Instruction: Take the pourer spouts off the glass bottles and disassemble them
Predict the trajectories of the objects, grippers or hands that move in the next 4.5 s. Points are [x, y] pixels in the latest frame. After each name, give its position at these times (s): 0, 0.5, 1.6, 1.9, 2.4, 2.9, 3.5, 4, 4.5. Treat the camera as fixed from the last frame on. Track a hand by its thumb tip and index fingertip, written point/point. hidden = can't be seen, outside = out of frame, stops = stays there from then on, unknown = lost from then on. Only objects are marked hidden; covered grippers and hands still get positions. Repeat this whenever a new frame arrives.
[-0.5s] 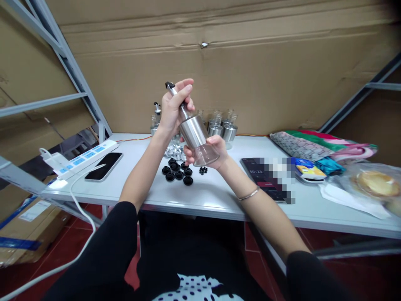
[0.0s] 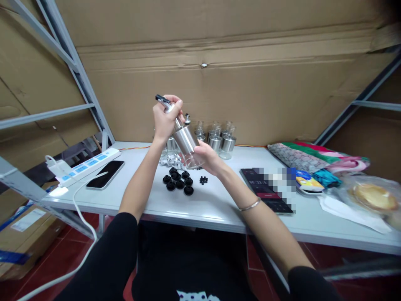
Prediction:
glass bottle with steel sleeve: [185, 140] [181, 133] [171, 140] stops
black and silver pourer spout: [165, 103] [144, 109] [156, 150] [162, 147] [185, 154] [187, 155] [192, 154] [189, 157] [191, 160]
left hand: [183, 98]/[179, 100] [156, 99]/[156, 109] [159, 153]/[159, 154] [167, 150]/[165, 153] [182, 160]/[188, 151] [187, 159]/[192, 150] [189, 159]/[195, 148] [185, 162]/[194, 146] [186, 164]/[196, 149]
right hand: [192, 147]/[184, 142] [172, 133]/[181, 104] [166, 141]/[168, 127] [170, 136]/[168, 128] [184, 161]/[183, 151] [188, 158]/[188, 158] [191, 156]/[192, 157] [187, 161]/[188, 156] [189, 162]/[190, 160]

